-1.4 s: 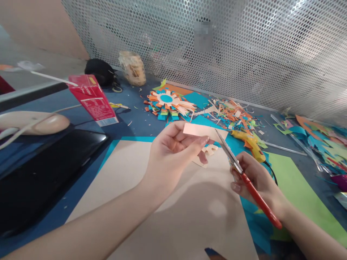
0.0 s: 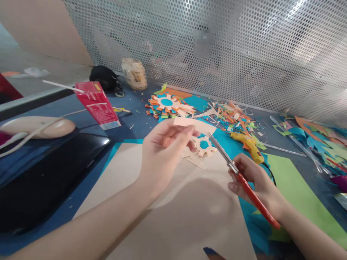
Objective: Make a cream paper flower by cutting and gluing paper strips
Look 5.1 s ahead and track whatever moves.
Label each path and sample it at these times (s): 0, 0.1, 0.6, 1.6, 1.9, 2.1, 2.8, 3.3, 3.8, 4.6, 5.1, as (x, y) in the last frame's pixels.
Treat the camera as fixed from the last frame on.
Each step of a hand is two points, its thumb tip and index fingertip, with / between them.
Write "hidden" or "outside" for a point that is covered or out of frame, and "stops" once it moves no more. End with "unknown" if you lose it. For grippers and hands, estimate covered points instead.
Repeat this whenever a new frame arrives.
red and yellow handled scissors: (240, 177) (240, 177) (242, 177) (241, 181) (241, 183) (241, 184) (240, 185) (231, 173) (239, 172) hidden hidden
cream paper strip: (195, 126) (194, 124) (192, 127) (200, 133) (200, 135) (200, 135) (200, 135) (188, 123) (195, 129) (196, 127) (199, 130)
left hand: (194, 130)/(193, 129) (193, 128)/(191, 127) (190, 124)/(191, 131) (198, 130)/(193, 140) (198, 130)/(195, 138) (196, 131)/(194, 138) (198, 131)/(194, 137) (186, 117)/(184, 120) (193, 127)/(188, 128) (197, 129)/(192, 132) (199, 133)/(195, 134)
right hand: (224, 183)/(235, 176) (224, 182)/(235, 174) (226, 182)/(236, 175) (227, 190)/(236, 181) (228, 192)/(237, 183) (227, 193)/(238, 184) (224, 192)/(239, 187) (228, 176)/(235, 171) (227, 178)/(238, 172) unknown

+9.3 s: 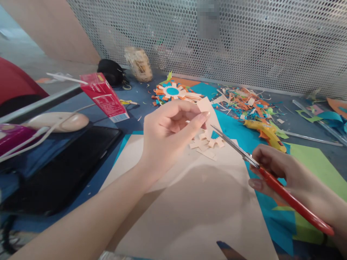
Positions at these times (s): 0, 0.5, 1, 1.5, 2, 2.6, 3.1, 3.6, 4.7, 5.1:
red and yellow handled scissors: (262, 170) (262, 171) (262, 171) (262, 172) (260, 172) (260, 171) (265, 162) (244, 178) (245, 184) (245, 184)
cream paper strip: (209, 114) (209, 115) (210, 115) (210, 116) (211, 117) (210, 116) (201, 106) (201, 111) (222, 146) (215, 140)
yellow hot glue gun: (267, 131) (267, 131) (267, 131) (267, 131) (267, 131) (267, 131) (267, 131) (267, 131) (278, 132) (271, 124)
left hand: (207, 117)/(205, 120) (206, 116)/(204, 118) (206, 117)/(206, 119) (208, 117)/(208, 119) (210, 116)/(208, 119) (206, 115)/(203, 116) (201, 106)/(195, 108) (199, 111)/(194, 111) (224, 145)/(220, 145) (216, 137)/(213, 139)
right hand: (245, 183)/(256, 172) (245, 181)/(256, 171) (246, 183)/(257, 172) (245, 183)/(259, 174) (245, 185)/(260, 176) (244, 182)/(261, 175) (246, 169)/(259, 167) (244, 180)/(242, 166) (259, 135)/(273, 135) (258, 135)/(269, 127)

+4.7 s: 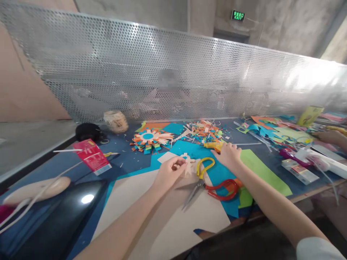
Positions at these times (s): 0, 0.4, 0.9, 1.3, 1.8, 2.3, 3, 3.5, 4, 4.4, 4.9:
cream paper strip: (187, 165) (181, 163) (181, 164) (181, 164) (180, 164) (180, 164) (180, 163) (184, 166) (192, 171) (198, 162) (200, 160)
yellow hot glue gun: (216, 147) (211, 143) (202, 143) (201, 145) (201, 145) (201, 145) (209, 142) (211, 147) (213, 149) stops
left hand: (186, 165)/(186, 165) (181, 161)/(180, 163) (181, 159)/(179, 163) (181, 159)/(179, 163) (182, 159)/(179, 162) (181, 159)/(178, 163) (181, 158)/(178, 160) (185, 161)/(183, 164) (192, 167)/(189, 168) (180, 162)/(174, 154) (184, 163)/(178, 152)
right hand: (212, 151)/(221, 148) (210, 151)/(217, 144) (206, 154)/(208, 146) (205, 155)/(204, 147) (205, 154)/(203, 148) (207, 153)/(204, 148) (208, 152)/(213, 146) (208, 150)/(211, 146) (193, 167)/(195, 169) (200, 159)/(202, 163) (201, 159)/(203, 161)

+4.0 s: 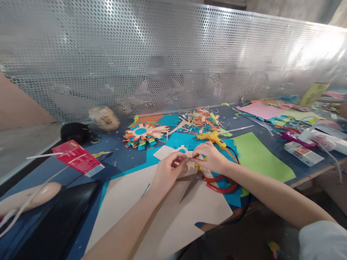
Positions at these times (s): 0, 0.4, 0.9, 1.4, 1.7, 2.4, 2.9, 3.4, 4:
cream paper strip: (191, 162) (196, 153) (198, 150) (198, 151) (198, 151) (200, 155) (198, 170) stops
cream paper flower: (183, 152) (181, 153) (183, 153) (181, 156) (181, 156) (175, 152) (182, 158) stops
left hand: (189, 159)/(187, 160) (177, 155)/(170, 147) (182, 155)/(174, 144) (181, 155)/(175, 150) (182, 158)/(176, 158) (177, 155)/(167, 153) (180, 159)/(171, 156) stops
right hand: (191, 159)/(193, 161) (199, 149)/(200, 154) (199, 149)/(201, 152) (199, 150)/(201, 153) (199, 150)/(201, 152) (200, 152)/(199, 153) (195, 166)/(198, 170) (195, 166)/(200, 170) (194, 167)/(197, 170)

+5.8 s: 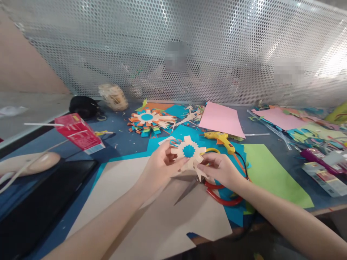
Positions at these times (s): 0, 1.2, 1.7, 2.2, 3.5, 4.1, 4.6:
left hand: (189, 157)/(181, 152) (193, 156)/(185, 155) (192, 156)/(183, 157) (191, 156)/(184, 156) (191, 157)/(180, 157) (195, 160)/(184, 158) (196, 161)/(186, 158)
right hand: (196, 165)/(196, 168) (196, 161)/(198, 163) (198, 160)/(201, 165) (197, 161)/(198, 166) (196, 165)/(199, 168) (197, 160)/(199, 159) (199, 161)/(203, 158)

